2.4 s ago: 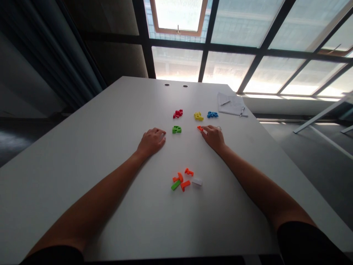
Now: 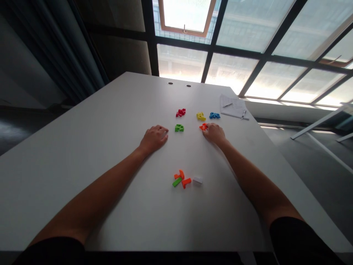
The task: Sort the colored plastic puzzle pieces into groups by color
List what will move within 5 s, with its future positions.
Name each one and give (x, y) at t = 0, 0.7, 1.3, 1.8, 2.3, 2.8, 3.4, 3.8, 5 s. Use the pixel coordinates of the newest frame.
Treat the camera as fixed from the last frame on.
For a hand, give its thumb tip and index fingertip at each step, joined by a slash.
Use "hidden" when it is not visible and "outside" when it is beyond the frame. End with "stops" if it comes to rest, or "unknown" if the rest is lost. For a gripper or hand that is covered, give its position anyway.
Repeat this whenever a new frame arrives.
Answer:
orange plastic puzzle piece: (186, 182) (186, 182) (186, 182) (186, 182) (186, 182) (187, 182) (200, 140) (211, 133) (206, 130)
right hand: (203, 130)/(204, 129) (203, 129)/(203, 125) (204, 129)/(201, 123) (205, 129)/(201, 124) (201, 130)/(198, 126) (189, 180)/(187, 180) (201, 143)/(200, 142) (210, 135)/(210, 135) (210, 132)/(207, 128)

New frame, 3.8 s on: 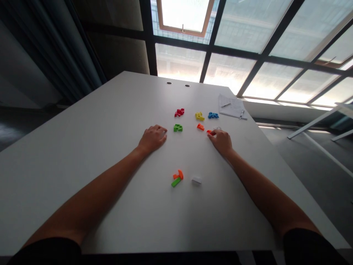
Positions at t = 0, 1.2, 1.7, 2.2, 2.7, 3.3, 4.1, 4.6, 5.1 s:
orange plastic puzzle piece: (210, 132) (205, 129) (204, 129) (204, 129) (204, 129) (204, 129) (204, 129) (204, 129) hidden
orange plastic puzzle piece: (179, 175) (179, 175) (179, 175) (180, 169) (199, 136) (203, 132) stops
white plastic puzzle piece: (196, 180) (196, 180) (196, 180) (196, 180) (196, 180) (196, 180) (196, 180) (196, 180) (216, 144)
right hand: (209, 135)/(209, 135) (209, 132)/(206, 128) (204, 135)/(200, 135) (183, 169)/(179, 170) (199, 138)/(198, 137) (204, 135)/(204, 132) (205, 134)/(205, 129) (198, 158)/(199, 156) (216, 146)/(216, 145)

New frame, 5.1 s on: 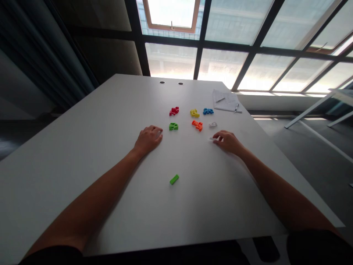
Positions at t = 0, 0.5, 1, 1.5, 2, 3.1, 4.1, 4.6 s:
white plastic puzzle piece: (213, 139) (223, 132) (215, 126) stops
right hand: (213, 141)/(212, 140) (224, 131)/(221, 132) (220, 130)/(217, 127) (221, 130)/(219, 124) (220, 130)/(218, 128) (212, 132)/(211, 126) (212, 131)/(212, 123) (194, 145)/(192, 143)

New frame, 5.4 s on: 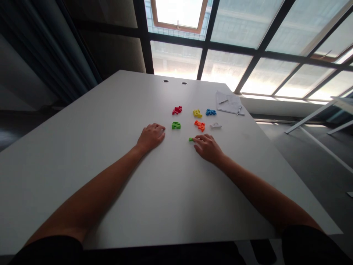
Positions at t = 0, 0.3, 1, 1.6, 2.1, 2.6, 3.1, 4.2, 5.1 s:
green plastic puzzle bar: (192, 139) (180, 131) (178, 129) (178, 131) (179, 123) (176, 123) stops
left hand: (163, 133)/(165, 130) (163, 133)/(165, 130) (163, 133)/(165, 130) (163, 133)/(165, 130) (163, 133)/(164, 130) (164, 134)/(165, 130) (163, 134)/(165, 130) (177, 167)/(176, 147) (179, 174)/(177, 150)
right hand: (195, 144)/(190, 140) (179, 139)/(178, 133) (180, 138)/(178, 130) (181, 136)/(177, 132) (179, 123)/(176, 124) (182, 123)/(177, 123) (195, 149)/(189, 146) (181, 171)/(185, 148) (182, 173)/(186, 149)

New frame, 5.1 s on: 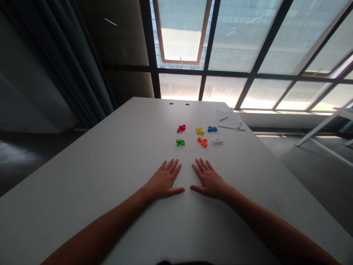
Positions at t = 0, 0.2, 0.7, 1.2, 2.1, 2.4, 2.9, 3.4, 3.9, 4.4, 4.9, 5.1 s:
bunch of red puzzle pieces: (181, 129) (181, 129) (181, 129) (181, 129) (181, 129) (183, 127) (185, 131) (187, 135) (187, 135) (181, 136) (176, 136) (165, 136)
bunch of yellow puzzle pieces: (200, 131) (200, 131) (200, 131) (200, 131) (200, 131) (200, 131) (200, 131) (200, 131) (199, 127) (189, 131) (183, 132) (173, 132)
bunch of blue puzzle pieces: (212, 129) (212, 129) (212, 129) (212, 129) (212, 129) (212, 129) (212, 129) (210, 129) (207, 128) (196, 131) (190, 133) (181, 133)
bunch of green puzzle pieces: (180, 143) (180, 143) (180, 143) (180, 143) (180, 143) (180, 143) (180, 143) (180, 143) (180, 143) (178, 141) (171, 144) (161, 146)
left hand: (184, 190)/(182, 165) (182, 185)/(182, 165) (174, 175)/(179, 167) (175, 174)/(179, 166) (185, 130)/(181, 123) (190, 130)/(184, 126) (213, 128)/(210, 121) (228, 134)/(215, 131) (216, 136)/(210, 130) (208, 136)/(199, 134) (198, 142)/(194, 136) (187, 140)/(186, 135)
right hand: (187, 189)/(191, 165) (187, 188)/(190, 164) (187, 187)/(189, 166) (191, 176)/(191, 165) (191, 176)/(190, 166) (190, 177)/(189, 167) (188, 178)/(189, 168) (188, 178)/(189, 167) (189, 178)/(189, 168) stops

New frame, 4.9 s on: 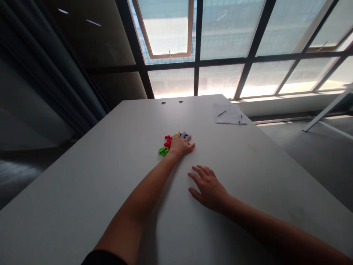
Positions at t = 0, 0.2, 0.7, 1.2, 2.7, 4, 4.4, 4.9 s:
bunch of red puzzle pieces: (168, 141) (157, 143) (139, 143) (137, 145) stops
bunch of yellow puzzle pieces: (176, 136) (165, 137) (155, 140) (145, 143) stops
bunch of blue puzzle pieces: (184, 135) (174, 136) (159, 143) (155, 142) stops
bunch of green puzzle pieces: (163, 152) (152, 155) (128, 159) (128, 162) stops
left hand: (194, 144)/(191, 137) (183, 143)/(181, 137) (161, 146)/(163, 140) (185, 147)/(184, 138) (178, 198)/(179, 168) (178, 193)/(179, 170) (178, 193)/(179, 170) (161, 168)/(161, 156)
right hand: (189, 189)/(188, 176) (190, 188)/(188, 175) (191, 187)/(188, 175) (191, 187)/(188, 176) (193, 185)/(188, 165) (189, 190)/(188, 168) stops

